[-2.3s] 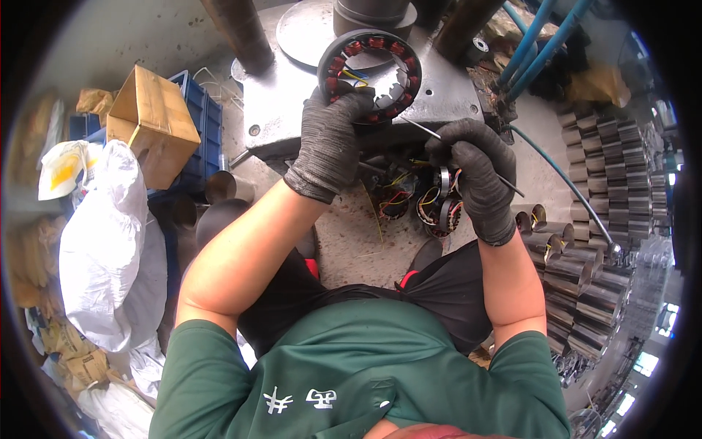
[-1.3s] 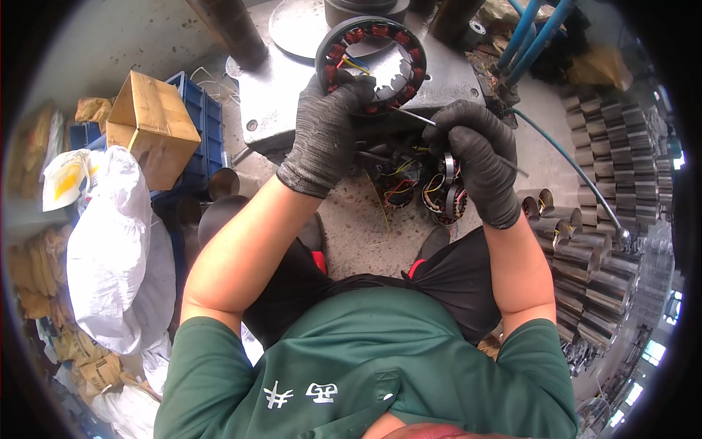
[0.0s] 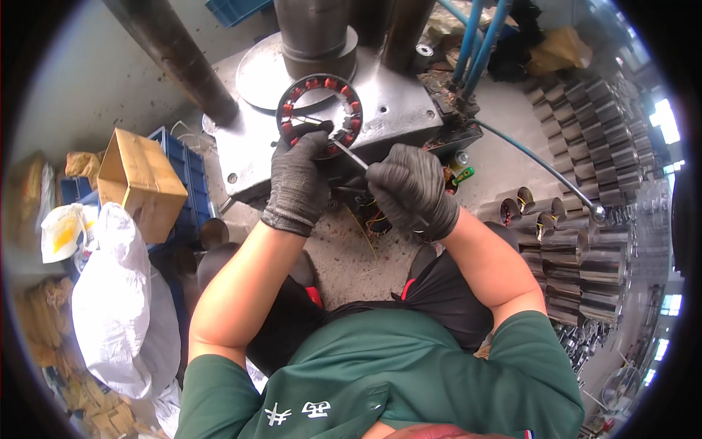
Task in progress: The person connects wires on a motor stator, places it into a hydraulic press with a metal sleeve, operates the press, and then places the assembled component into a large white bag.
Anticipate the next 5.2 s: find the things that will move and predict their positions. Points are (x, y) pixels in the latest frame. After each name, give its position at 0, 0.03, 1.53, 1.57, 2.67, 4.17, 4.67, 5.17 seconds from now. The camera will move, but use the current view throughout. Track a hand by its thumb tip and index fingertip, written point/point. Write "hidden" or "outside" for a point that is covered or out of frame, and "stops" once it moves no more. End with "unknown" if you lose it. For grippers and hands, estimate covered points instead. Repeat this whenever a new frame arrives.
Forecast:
ring-shaped motor stator with wires: (319, 115) (318, 113) outside outside outside outside outside outside
thin metal rod tool: (364, 166) (366, 168) (411, 86) (414, 87) (418, 97) stops
left hand: (325, 133)/(326, 124) (323, 132)/(319, 120) outside outside outside outside outside (232, 273)/(229, 269)
right hand: (375, 185)/(367, 170) (377, 187)/(368, 174) (394, 123)/(405, 97) (394, 123)/(405, 98) (395, 153)/(395, 121) (387, 189)/(380, 159) (395, 192)/(386, 165) (399, 188)/(390, 175)

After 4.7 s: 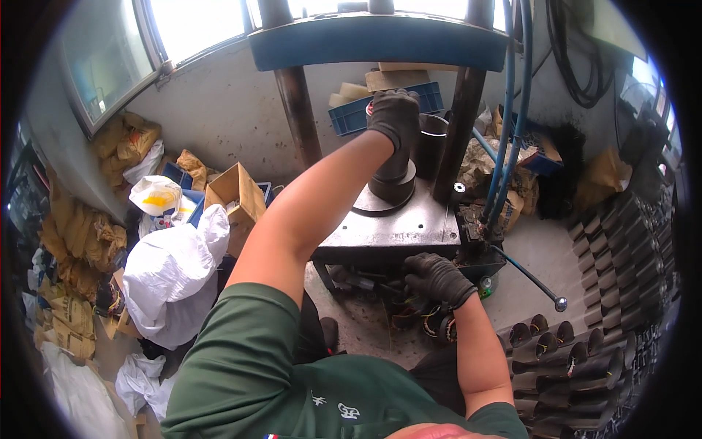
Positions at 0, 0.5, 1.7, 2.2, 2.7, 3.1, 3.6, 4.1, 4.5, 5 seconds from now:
shiny steel sleeve: hidden (268, 279) (282, 290) (263, 212) (353, 95) (381, 81) (392, 82) (393, 84) (396, 91) (396, 91)
blue press lever with ball knob: (529, 274) (529, 274) (529, 274) (524, 230) (525, 237) (534, 241) (534, 242) (537, 251) (517, 283) (512, 284)
left hand: (422, 116)/(412, 107) (275, 305)/(273, 302) (285, 293)/(275, 289) (235, 223)/(239, 230) (324, 90)/(320, 97) (369, 44)/(359, 56) (387, 53)/(369, 65) (395, 60)/(379, 65) (382, 159)/(365, 141) (389, 199)/(380, 173)
right hand: (409, 280)/(409, 262) (416, 282)/(413, 272) (552, 298)/(561, 282) (569, 200)/(578, 192) (569, 206)/(577, 198) (581, 210)/(580, 205) (581, 209)/(580, 205) (571, 228)/(573, 224) (520, 330)/(519, 322) (512, 341)/(522, 339)

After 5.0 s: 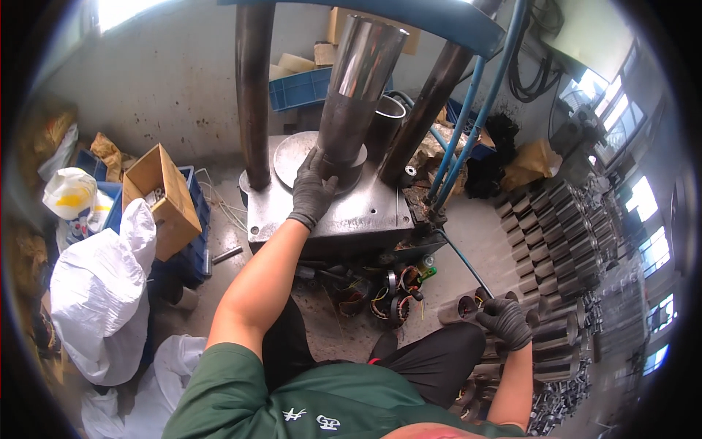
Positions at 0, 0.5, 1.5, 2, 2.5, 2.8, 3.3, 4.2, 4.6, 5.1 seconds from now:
blue press lever with ball knob: (467, 264) (467, 262) (467, 262) (492, 215) (464, 264) (466, 263) (465, 259) (464, 261) (465, 261) (464, 255)
right hand: (478, 317)/(485, 314) (485, 312)/(488, 312) (493, 314)/(487, 309) (536, 177)/(541, 162) (484, 317)/(481, 316) (487, 313)/(486, 312) (493, 305)/(488, 302) (484, 313)/(484, 313) (484, 314)/(481, 310) (495, 302)/(488, 294)

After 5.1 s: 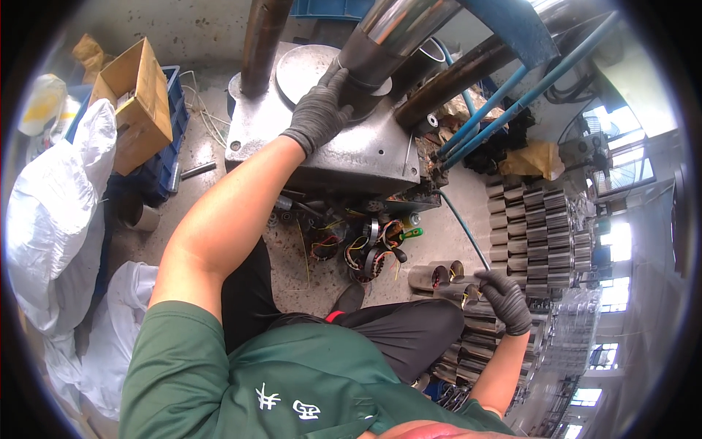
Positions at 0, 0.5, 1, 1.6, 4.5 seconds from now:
left hand: (346, 108)/(342, 69) (348, 107)/(343, 69) (348, 107)/(343, 69) (348, 106)/(343, 68) (182, 335)/(176, 339)

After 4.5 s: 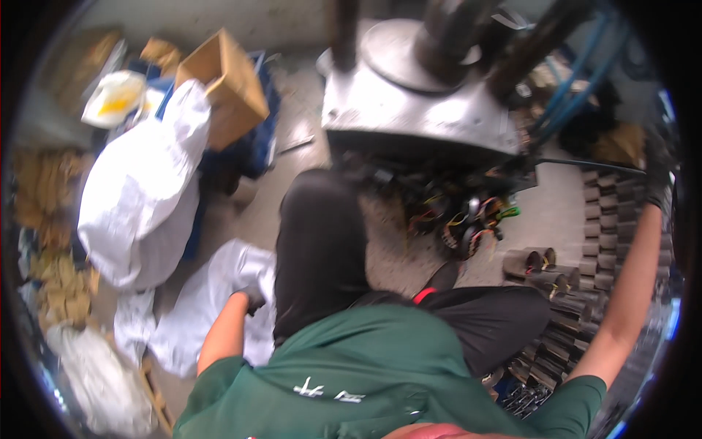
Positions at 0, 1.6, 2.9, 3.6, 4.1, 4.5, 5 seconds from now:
shiny steel sleeve: (455, 16) (455, 16) (496, 54) (450, 155) (448, 157) (461, 202) (498, 249)
blue press lever with ball knob: hidden (575, 209) hidden (590, 225) stops
dark steel cylinder fixture: (442, 49) (442, 49) (438, 43) (402, 74) (402, 63) (410, 91) (410, 88)
left hand: (268, 300)/(261, 304) (432, 138)/(432, 99) (467, 99)/(467, 79) (460, 75)/(448, 71) (473, 76)/(459, 58) (477, 78)/(455, 52) (447, 45)/(440, 37)

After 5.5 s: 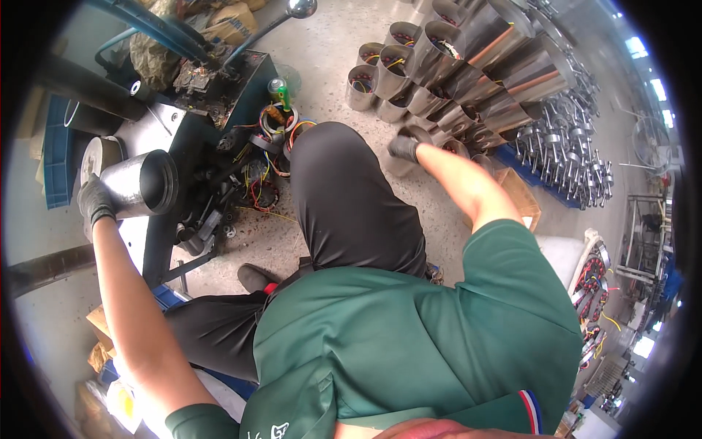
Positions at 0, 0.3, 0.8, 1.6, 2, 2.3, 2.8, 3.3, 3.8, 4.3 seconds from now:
dark steel cylinder fixture: (138, 184) (129, 204) (169, 149) (145, 165) (162, 159) (151, 167) (150, 156) (92, 133) (82, 144) (106, 175)
left hand: (90, 174)/(93, 186) (93, 166)/(96, 173) (97, 165)/(101, 167) (104, 160)/(109, 160) (107, 158)/(111, 157) (96, 162)/(93, 160) (136, 177)/(147, 174) (98, 157)/(114, 129) (91, 162)/(101, 147) (75, 208)/(83, 198)
right hand: (405, 141)/(402, 133) (412, 163)/(413, 162) (417, 137)/(422, 132) (165, 220)/(138, 203) (151, 159)/(158, 138) (152, 149)/(171, 173) (144, 154)/(147, 155) (98, 165)/(94, 153) (56, 162)/(62, 159) (85, 175)/(74, 172)

